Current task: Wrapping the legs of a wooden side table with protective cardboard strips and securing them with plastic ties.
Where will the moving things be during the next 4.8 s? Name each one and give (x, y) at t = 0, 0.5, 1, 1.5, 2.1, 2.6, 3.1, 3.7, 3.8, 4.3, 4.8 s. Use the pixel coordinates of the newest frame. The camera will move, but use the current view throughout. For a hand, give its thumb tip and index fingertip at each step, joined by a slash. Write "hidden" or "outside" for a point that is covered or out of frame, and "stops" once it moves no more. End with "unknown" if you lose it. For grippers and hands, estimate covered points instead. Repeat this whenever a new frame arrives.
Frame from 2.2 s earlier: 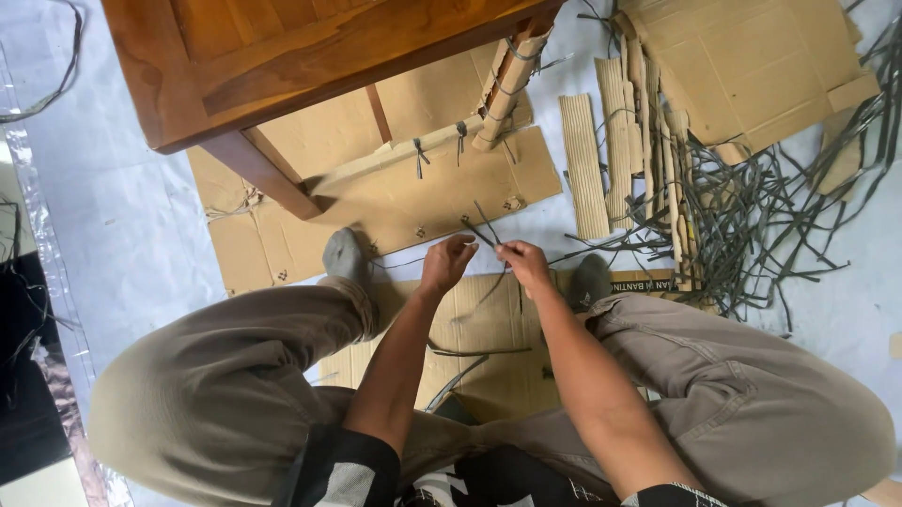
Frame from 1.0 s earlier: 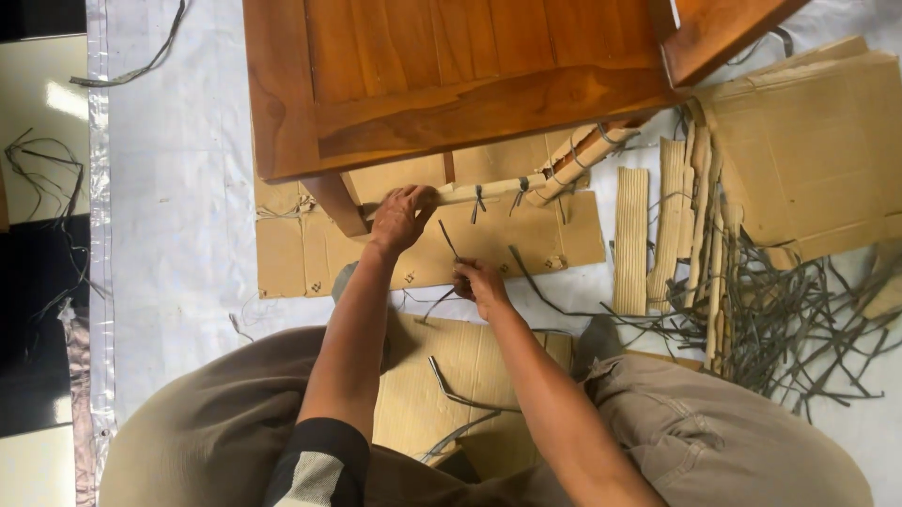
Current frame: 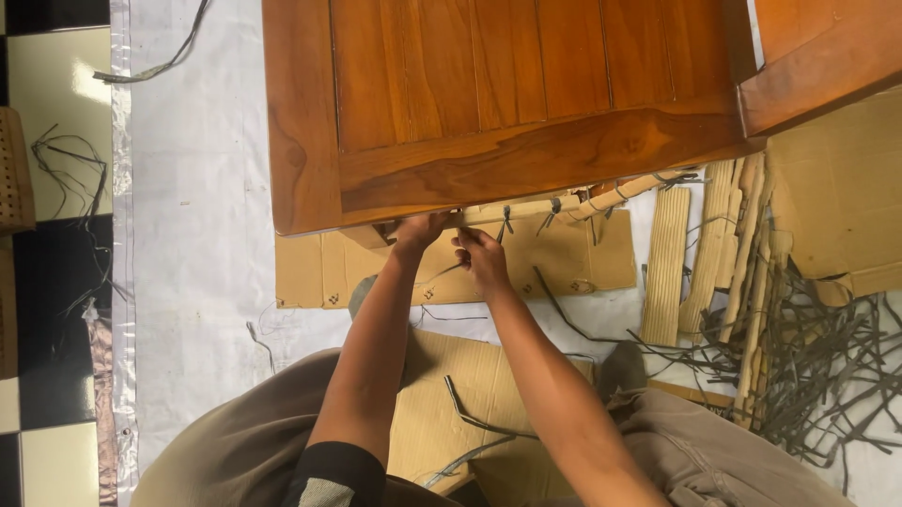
black plastic tie: (459, 249) (465, 244) (471, 224) (467, 222) (477, 223) (467, 218) (469, 219) (471, 220) (471, 222) (469, 232) (466, 236)
left hand: (445, 209)/(442, 199) (434, 215)/(444, 204) (439, 220)/(444, 213) (449, 222)/(455, 215) (451, 217)/(450, 213) (440, 213)/(457, 204) (457, 219)/(468, 211) (443, 222)/(458, 208) stops
right hand: (458, 233)/(457, 231) (464, 255)/(463, 261) (478, 234)/(474, 241) (483, 230)/(475, 227) (477, 233)/(480, 234) (471, 204)/(469, 213) (476, 196)/(469, 200) (477, 241)/(476, 240) (472, 242)/(479, 230) (468, 237)/(467, 242) (468, 244)/(466, 248)

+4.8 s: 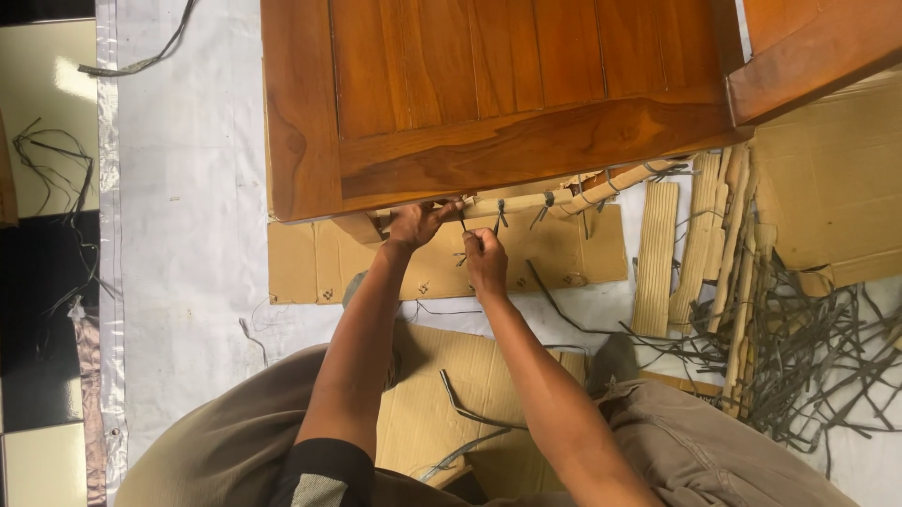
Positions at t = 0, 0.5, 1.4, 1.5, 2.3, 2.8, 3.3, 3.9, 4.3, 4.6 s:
left hand: (447, 213)/(457, 202) (468, 215)/(465, 214) (468, 222)/(467, 219) (465, 223)/(466, 218) (461, 216)/(460, 210) (463, 212)/(461, 209) (466, 218)/(460, 216) (463, 213)/(457, 217) (457, 204)/(448, 216) (431, 207)/(445, 198)
right hand: (466, 234)/(463, 239) (467, 233)/(460, 230) (472, 222)/(468, 220) (473, 218)/(472, 216) (467, 222)/(463, 217) (462, 224)/(461, 218) (466, 224)/(464, 222) (468, 224)/(468, 219) (467, 233)/(468, 229) (468, 237)/(469, 237)

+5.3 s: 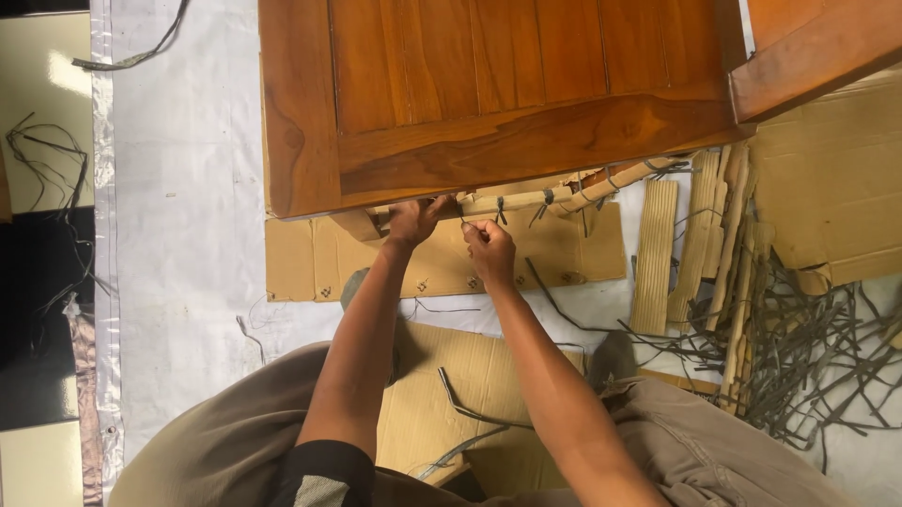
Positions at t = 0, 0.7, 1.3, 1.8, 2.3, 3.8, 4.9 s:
left hand: (429, 208)/(443, 198) (443, 202)/(450, 190) (468, 203)/(460, 203) (468, 203)/(458, 204) (465, 209)/(464, 207) (463, 214)/(456, 211) (458, 216)/(452, 216)

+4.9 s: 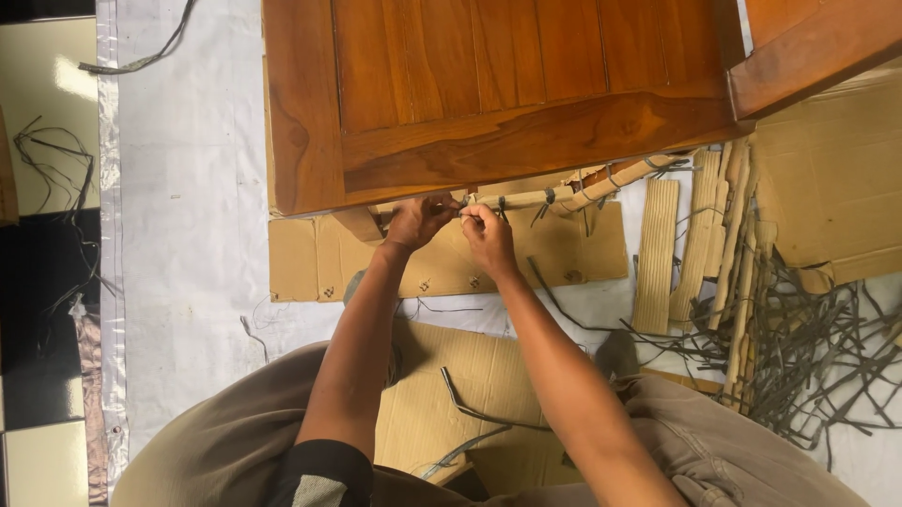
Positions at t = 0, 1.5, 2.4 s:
right hand: (464, 222)/(461, 218) (461, 228)/(464, 227) (460, 237)/(463, 239)

